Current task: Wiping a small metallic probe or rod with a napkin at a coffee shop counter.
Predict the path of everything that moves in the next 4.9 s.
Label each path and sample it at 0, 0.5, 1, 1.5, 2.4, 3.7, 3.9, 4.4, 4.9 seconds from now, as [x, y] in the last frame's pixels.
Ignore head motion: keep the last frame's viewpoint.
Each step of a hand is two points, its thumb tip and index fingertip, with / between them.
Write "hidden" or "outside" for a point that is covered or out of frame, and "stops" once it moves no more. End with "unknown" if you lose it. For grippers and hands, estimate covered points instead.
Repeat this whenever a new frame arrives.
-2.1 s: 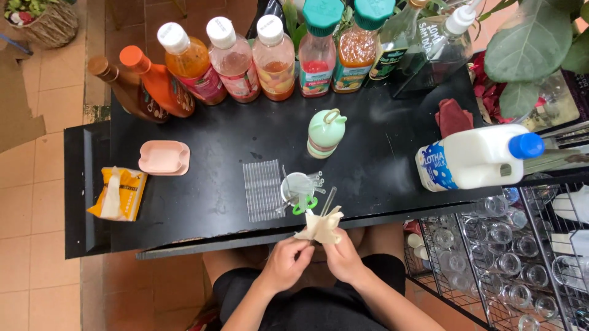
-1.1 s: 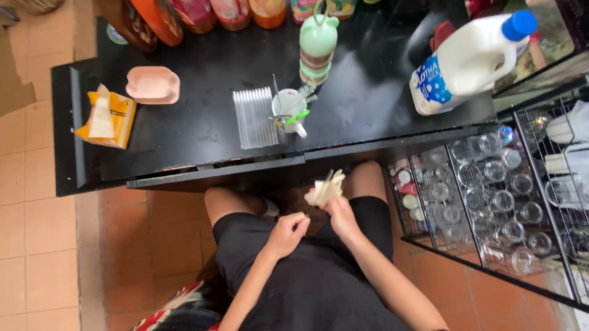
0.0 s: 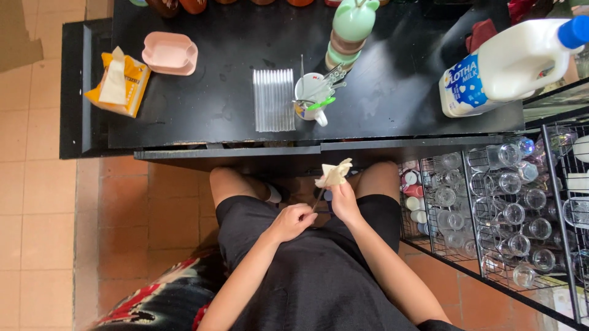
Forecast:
crumpled cream napkin: [334, 174] [326, 181] [324, 173] [319, 173] [329, 184] stops
thin clear straw: [322, 191] [321, 188] [316, 185] [313, 186] [243, 120] [254, 100] stops
left hand: [314, 215]/[305, 219] [310, 205]/[315, 201] [311, 207]/[311, 199] [310, 206]/[312, 199] [255, 149]/[257, 147] [269, 113]/[255, 87] [291, 122]/[268, 86] [293, 123]/[267, 88] [283, 116]/[253, 87]
right hand: [331, 178]/[321, 178] [331, 185]/[321, 182] [328, 175]/[314, 174] [320, 179]/[309, 176] [332, 187]/[324, 185] stops

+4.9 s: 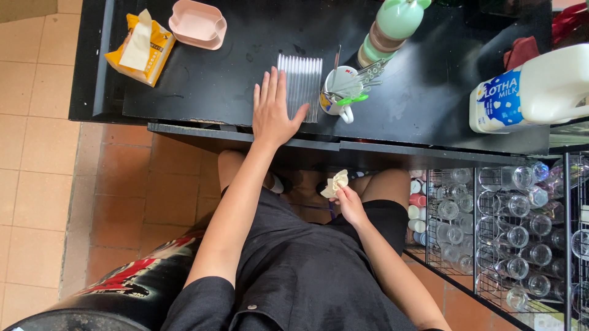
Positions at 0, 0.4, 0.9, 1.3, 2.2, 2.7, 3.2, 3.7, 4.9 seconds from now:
thin clear straw: hidden hidden hidden hidden [331, 78] [335, 178] [327, 195] [329, 191] [329, 187]
left hand: [305, 104]/[279, 70] [313, 114]/[299, 73] [315, 118]/[309, 82] [308, 103]/[300, 73] [345, 85]/[345, 79] [310, 183]/[306, 182] [319, 204]/[318, 205] [315, 199]/[317, 201] [315, 198]/[319, 197]
right hand: [337, 188]/[331, 183] [337, 188]/[329, 187] [337, 189]/[330, 182] [338, 187]/[331, 186] [340, 184]/[332, 188] [328, 194]/[321, 189] [339, 179]/[325, 187] [349, 177]/[332, 172] [345, 178]/[329, 174]

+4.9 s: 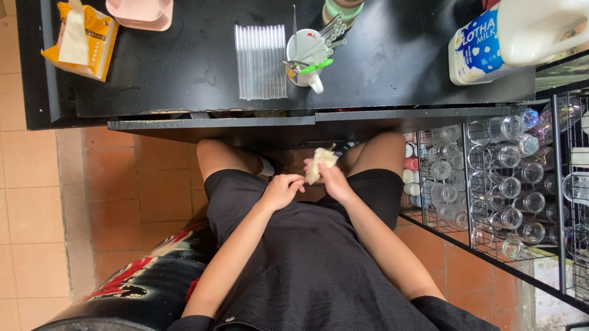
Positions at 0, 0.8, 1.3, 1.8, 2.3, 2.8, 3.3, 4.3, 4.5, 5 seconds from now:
crumpled cream napkin: [320, 163] [333, 154] [336, 150] [327, 155] [330, 153] [334, 150] [313, 167] [331, 155] [315, 168] [324, 160]
thin clear straw: [316, 169] [315, 168] [317, 167] [312, 168] [312, 167] [325, 160] [312, 158] [314, 166] [311, 165] [311, 173]
left hand: [302, 182]/[307, 181] [301, 183]/[302, 182] [301, 182]/[305, 179] [301, 183]/[298, 181] [301, 182]/[300, 178] [298, 180]/[303, 183] [298, 178]/[301, 180] [302, 187]/[293, 189] [302, 187]/[291, 189] [300, 194]/[292, 194]
right hand: [331, 157]/[315, 156] [326, 158]/[312, 157] [329, 153]/[314, 152] [321, 159]/[307, 162] [320, 158]/[308, 160] [322, 157]/[309, 157] [310, 167]/[296, 166] [334, 148]/[320, 148] [319, 159]/[305, 157] [327, 154]/[311, 157]

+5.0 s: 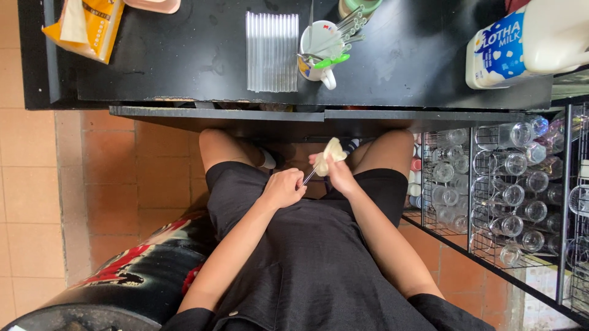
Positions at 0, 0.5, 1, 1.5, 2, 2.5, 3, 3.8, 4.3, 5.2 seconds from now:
crumpled cream napkin: [329, 155] [328, 155] [340, 148] [334, 153] [322, 159] [342, 148] [340, 149] [324, 163] [326, 162] [318, 165]
left hand: [304, 189]/[295, 189] [304, 188]/[296, 188] [306, 187]/[296, 187] [307, 183]/[298, 184] [305, 176]/[305, 176] [304, 176]/[303, 169] [305, 174]/[306, 172] [305, 177]/[307, 173] [306, 179]/[308, 175] [304, 175]/[301, 172]
right hand: [332, 150]/[316, 152] [334, 150]/[317, 151] [334, 148]/[319, 149] [326, 153]/[312, 155] [316, 163]/[305, 161] [340, 147]/[326, 143] [331, 155]/[318, 149] [323, 160]/[311, 158] [331, 159]/[315, 155] [316, 167]/[307, 166]

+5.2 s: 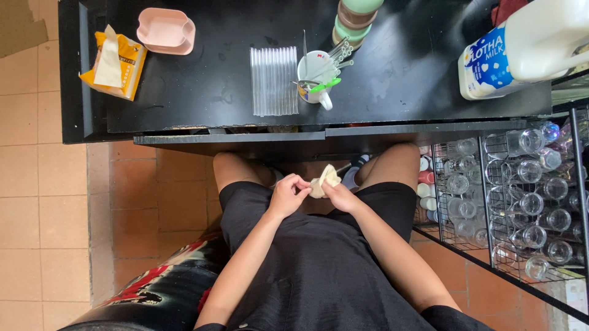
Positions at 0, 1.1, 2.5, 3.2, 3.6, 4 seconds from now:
crumpled cream napkin: [325, 180] [338, 167] [338, 169] [338, 168] [337, 166] [332, 169]
thin clear straw: [318, 183] [232, 93] [247, 86] stops
left hand: [311, 189]/[308, 187] [219, 125]/[220, 129] [246, 110]/[245, 101] [240, 120]/[234, 132] [240, 113]/[225, 131] [298, 118]/[293, 119]
right hand: [322, 182]/[314, 181] [338, 164]/[325, 165] [337, 166]/[325, 168] [335, 169]/[325, 169] [330, 173]/[328, 172] [330, 174]/[328, 169]

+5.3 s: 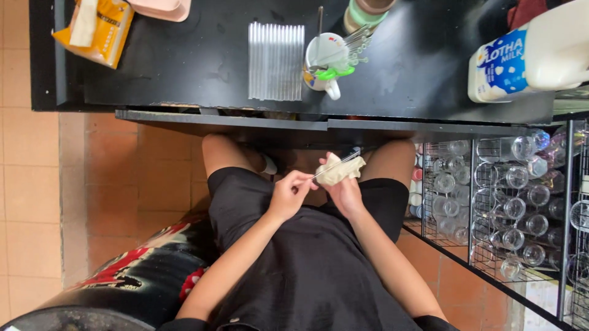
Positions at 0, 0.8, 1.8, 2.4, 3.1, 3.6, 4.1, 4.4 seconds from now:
crumpled cream napkin: [340, 169] [332, 169] [350, 162] [335, 167] [339, 169] [357, 171] [344, 167] [328, 169]
thin clear straw: [329, 168] [322, 177] [330, 175] [328, 177] [329, 182] [332, 182] [330, 183] [323, 180]
left hand: [303, 177]/[304, 175] [310, 183]/[310, 182] [313, 188]/[314, 185] [312, 187]/[313, 184] [313, 188]/[314, 185] stops
right hand: [338, 166]/[328, 154] [333, 163]/[315, 163] [355, 156]/[336, 154] [330, 162]/[322, 161] [345, 157]/[336, 150] [375, 152]/[363, 165] [341, 160]/[342, 164] [330, 166]/[326, 166]

